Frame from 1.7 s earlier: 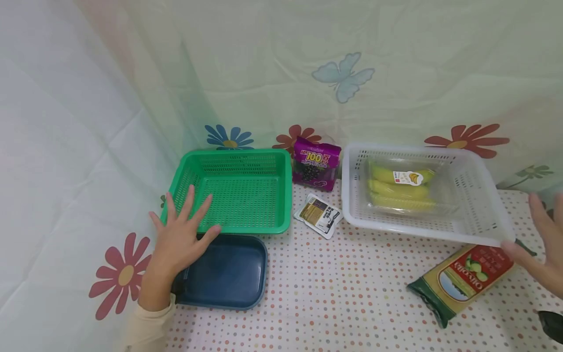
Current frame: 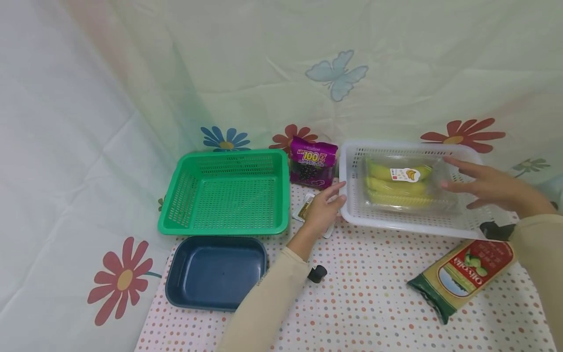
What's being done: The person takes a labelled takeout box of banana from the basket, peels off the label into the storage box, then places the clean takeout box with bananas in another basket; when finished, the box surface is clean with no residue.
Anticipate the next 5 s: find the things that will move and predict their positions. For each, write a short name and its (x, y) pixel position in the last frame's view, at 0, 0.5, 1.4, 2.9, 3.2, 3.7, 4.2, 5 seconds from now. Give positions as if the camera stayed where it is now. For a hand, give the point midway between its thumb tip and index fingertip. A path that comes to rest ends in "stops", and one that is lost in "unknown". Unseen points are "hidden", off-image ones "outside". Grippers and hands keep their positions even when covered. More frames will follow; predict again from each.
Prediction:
clear plastic takeout box of bananas: (406, 184) (406, 184) (408, 185) (420, 187) (427, 192) (428, 215) (431, 237) (419, 261)
white banana sticker label: (406, 175) (406, 175) (407, 177) (420, 173) (423, 180) (423, 200) (424, 224) (412, 247)
right hand: (457, 171) (455, 181) (455, 180) (479, 180) (483, 188) (487, 207) (495, 229) (484, 250)

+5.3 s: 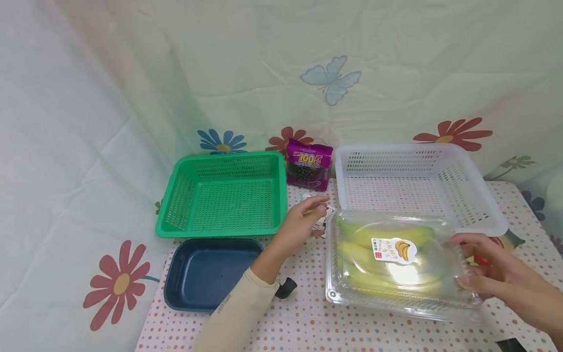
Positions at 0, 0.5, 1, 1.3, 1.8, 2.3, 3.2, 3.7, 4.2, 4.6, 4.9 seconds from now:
clear plastic takeout box of bananas: (401, 263) (373, 267) (342, 269) (332, 272) (332, 279) (338, 275) (335, 271) stops
white banana sticker label: (394, 250) (365, 254) (336, 258) (325, 262) (326, 269) (332, 266) (330, 262) stops
left hand: (340, 203) (324, 221) (300, 229) (292, 235) (295, 241) (305, 244) (313, 251) (313, 253) stops
right hand: (460, 253) (434, 254) (402, 257) (387, 261) (386, 267) (388, 266) (384, 263) (382, 262) (381, 261) (380, 261) (367, 254)

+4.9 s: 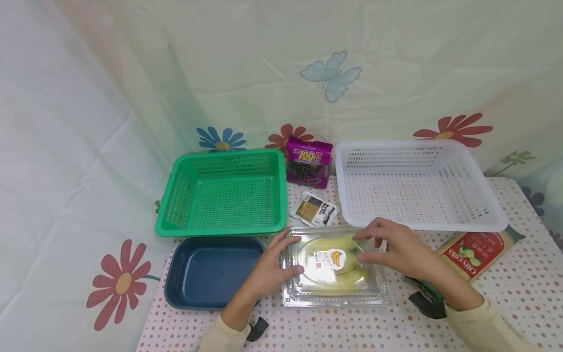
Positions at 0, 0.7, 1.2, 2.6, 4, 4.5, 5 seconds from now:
right hand: (368, 251) (330, 251) (333, 257) (331, 255) (334, 256) stops

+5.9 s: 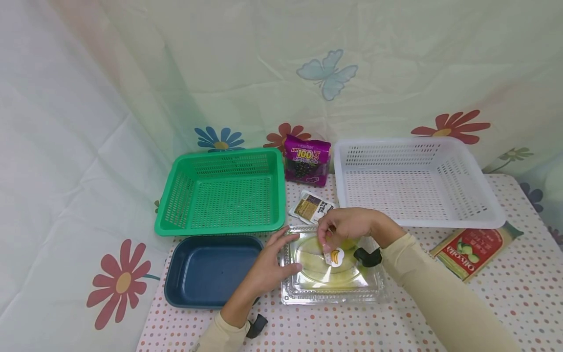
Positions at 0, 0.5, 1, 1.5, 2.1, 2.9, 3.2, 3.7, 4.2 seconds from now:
white banana sticker label: (333, 256) (333, 255) (333, 254) (333, 252) (333, 252) (331, 248) (322, 243) (295, 232) (261, 233)
right hand: (338, 250) (339, 248) (340, 247) (339, 245) (340, 244) (339, 243) (328, 237) (296, 230) (266, 229)

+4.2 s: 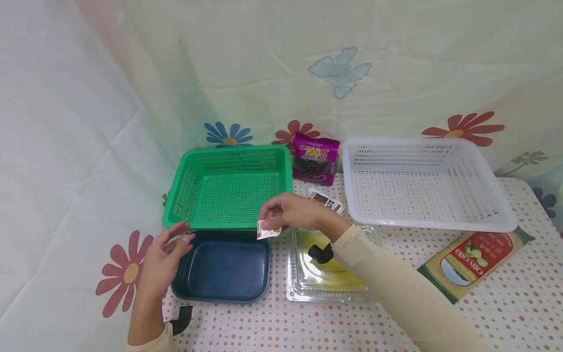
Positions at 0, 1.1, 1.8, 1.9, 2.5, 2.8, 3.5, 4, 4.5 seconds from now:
white banana sticker label: (268, 230) (210, 256) (199, 265) (198, 264) (190, 265) stops
left hand: (200, 229) (194, 244) stops
right hand: (274, 226) (217, 251) (209, 261) (209, 260) (200, 261) (197, 260) (203, 263) (209, 260) (208, 267)

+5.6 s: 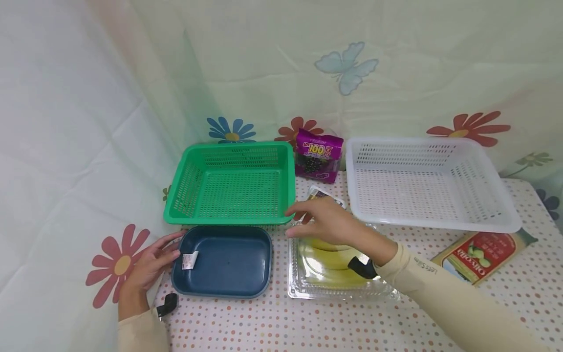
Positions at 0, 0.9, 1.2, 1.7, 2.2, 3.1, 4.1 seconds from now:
left hand: (193, 242) (246, 226) (288, 233) (318, 253) stops
right hand: (298, 226) (378, 226) (389, 236) (388, 248) (384, 255) (384, 258) (390, 261)

